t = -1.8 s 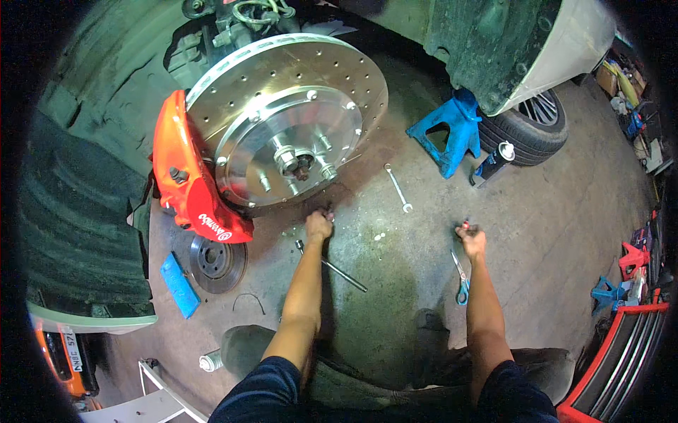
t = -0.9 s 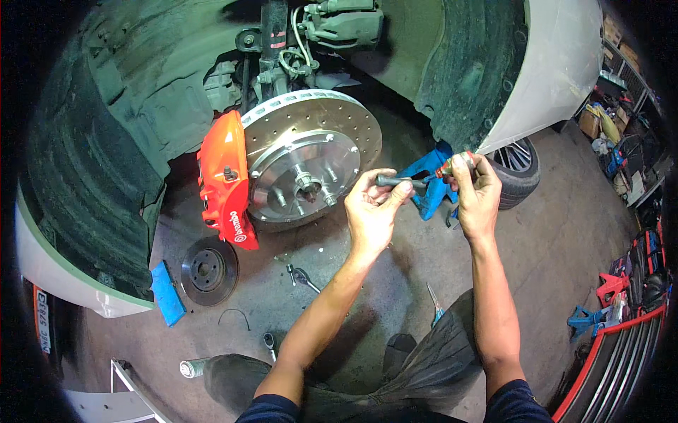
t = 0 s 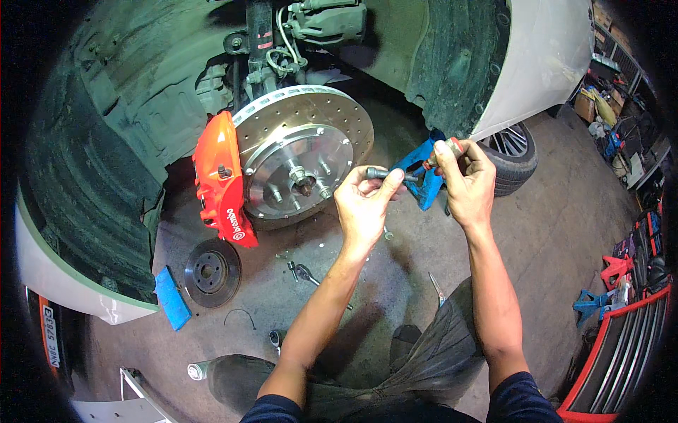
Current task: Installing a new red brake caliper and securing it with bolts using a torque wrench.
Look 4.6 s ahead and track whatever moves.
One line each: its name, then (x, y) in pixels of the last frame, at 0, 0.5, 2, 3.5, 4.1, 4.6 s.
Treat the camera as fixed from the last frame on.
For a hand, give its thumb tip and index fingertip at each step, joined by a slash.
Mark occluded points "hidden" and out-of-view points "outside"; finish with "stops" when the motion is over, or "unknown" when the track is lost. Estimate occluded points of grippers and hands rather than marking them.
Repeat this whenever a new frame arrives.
dark caliper bolt: (391, 174) (393, 176) (185, 245) (225, 213) (226, 214) hidden
small red threadlocker bottle: (441, 155) (442, 156) (436, 243) (409, 257) stops
hex bit socket: (292, 270) (292, 270) (292, 270) (298, 278) (240, 268) (150, 243)
left hand: (398, 174)/(388, 173) (399, 173)/(389, 175) (167, 246)/(180, 247) (215, 210)/(223, 210) (224, 207)/(231, 208) (228, 203)/(234, 197)
right hand: (439, 145)/(442, 157) (439, 144)/(443, 158) (429, 246)/(440, 239) (309, 278)/(311, 266) (322, 328)/(310, 327) (162, 226)/(160, 216)

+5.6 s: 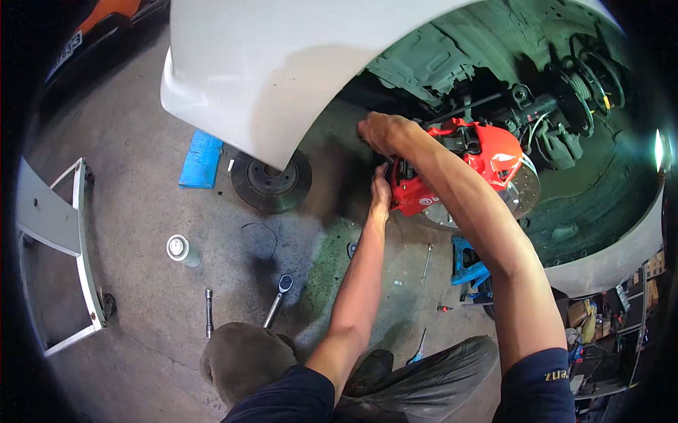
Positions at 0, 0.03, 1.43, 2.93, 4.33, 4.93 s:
steel ratchet wrench: (352, 252) (352, 252) (352, 252) (352, 252) (329, 154) (345, 157)
left hand: (379, 164)/(392, 160) (378, 164)/(391, 160) (396, 158)/(390, 151) (382, 172)/(396, 169) (340, 153)/(332, 133) (356, 156)/(349, 136)
right hand: (374, 147)/(368, 140) (374, 146)/(368, 138) (364, 159)/(367, 137) (362, 155)/(368, 140) (506, 229)/(513, 222) (513, 237)/(518, 229)

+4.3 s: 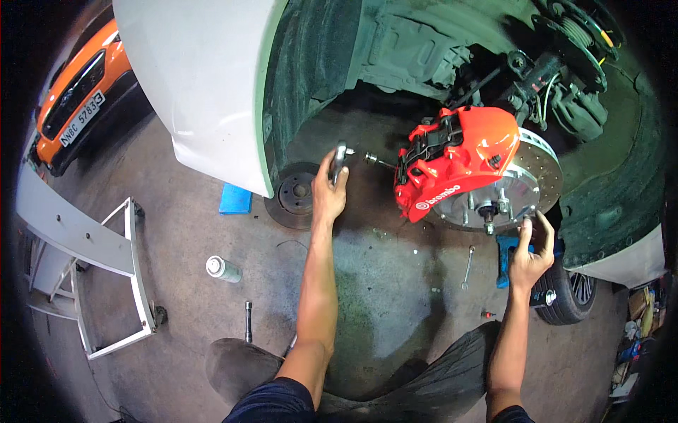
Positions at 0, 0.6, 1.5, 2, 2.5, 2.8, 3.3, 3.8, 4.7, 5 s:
steel ratchet wrench: (335, 171) (357, 174) (356, 191) (355, 200) (369, 153) (368, 194) (355, 176) (355, 201) (359, 202) (347, 168)
hex bit socket: (376, 160) (371, 158) (370, 162) (373, 165) (373, 168) (375, 169) (373, 170) (371, 170) (375, 164) (359, 176)
left hand: (344, 169)/(334, 151) (356, 170)/(347, 152) (357, 172)/(348, 155) (366, 176)/(357, 163) (361, 181)/(366, 153) (369, 173)/(365, 174) (370, 174)/(360, 178) (370, 182)/(363, 169) (349, 244)/(354, 242) (341, 178)/(342, 172)
right hand: (526, 224)/(535, 215) (539, 233)/(546, 222) (564, 142)/(572, 140) (541, 127)/(544, 134) (541, 130)/(541, 136) (543, 129)/(543, 133) (544, 130)/(542, 138) (544, 132)/(541, 137) (543, 131)/(540, 140) (545, 133)/(540, 143)

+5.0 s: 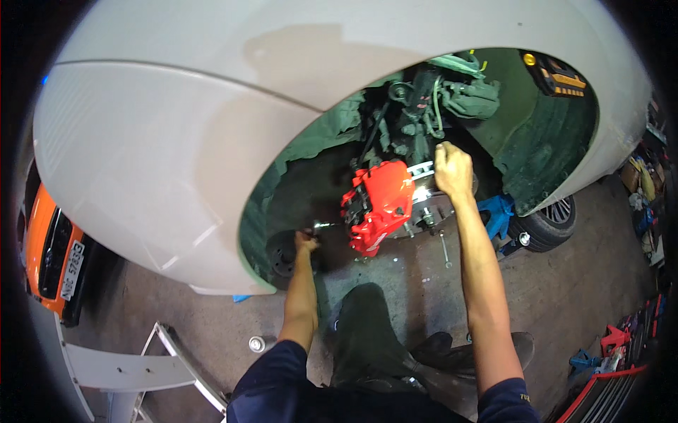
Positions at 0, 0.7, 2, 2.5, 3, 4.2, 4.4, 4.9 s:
steel ratchet wrench: (311, 233) (314, 253) (337, 239) (311, 223) (323, 264) (332, 261) (317, 230) (320, 268)
left hand: (311, 235)/(310, 230) (305, 257)/(333, 266) (300, 216)/(337, 238) (322, 203)/(320, 209) (320, 253)/(306, 248) (333, 235)/(329, 237) (326, 229)/(321, 221) (327, 231)/(320, 226)

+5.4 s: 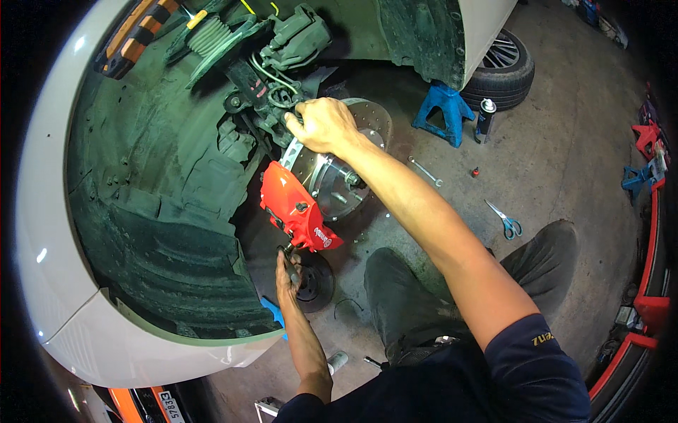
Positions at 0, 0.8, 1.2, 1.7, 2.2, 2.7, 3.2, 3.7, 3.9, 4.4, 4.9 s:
steel ratchet wrench: (290, 270) (289, 254) (304, 276) (319, 278) (293, 256) (280, 238) (319, 276) (283, 234) (264, 225) (279, 257) hidden
hex bit socket: (289, 249) (293, 244) (291, 246) (292, 246) (299, 247) (298, 243) (295, 243) (301, 239) (295, 242) hidden hidden
left hand: (285, 252)/(290, 250) (303, 254)/(295, 244) (293, 260)/(297, 256) (312, 260)/(311, 255) (308, 251)/(305, 251) (268, 232)/(263, 228) (290, 246)/(303, 250) (267, 216)/(262, 223) (249, 195)/(249, 194) (273, 237)/(282, 246) (227, 200)/(248, 210)

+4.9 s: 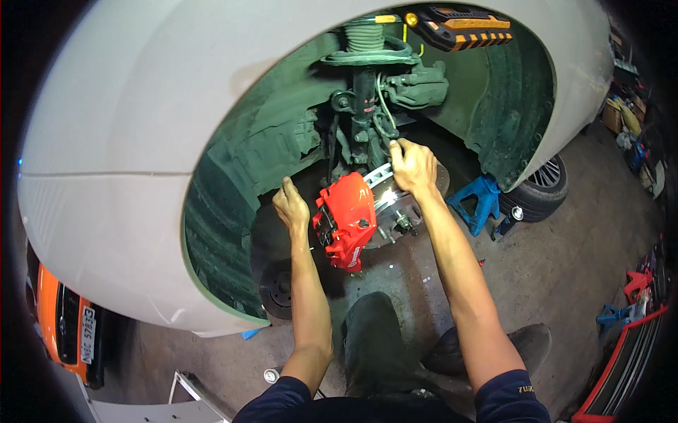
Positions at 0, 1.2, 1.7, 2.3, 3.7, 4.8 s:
steel ratchet wrench: hidden (303, 251) (281, 267) (308, 253) (305, 250) (309, 210)
hex bit socket: hidden hidden (299, 249) (311, 200) (318, 195) (311, 196)
left hand: (284, 179)/(295, 198) (302, 238)/(305, 252) (287, 247)/(291, 250) (302, 192)/(305, 195) (313, 188)/(297, 200) (291, 169)/(310, 176)
right hand: (393, 142)/(398, 147) (393, 143)/(399, 145) (394, 143)/(400, 146) (393, 144)/(400, 149) (309, 285)/(316, 282) (316, 217)/(328, 215)

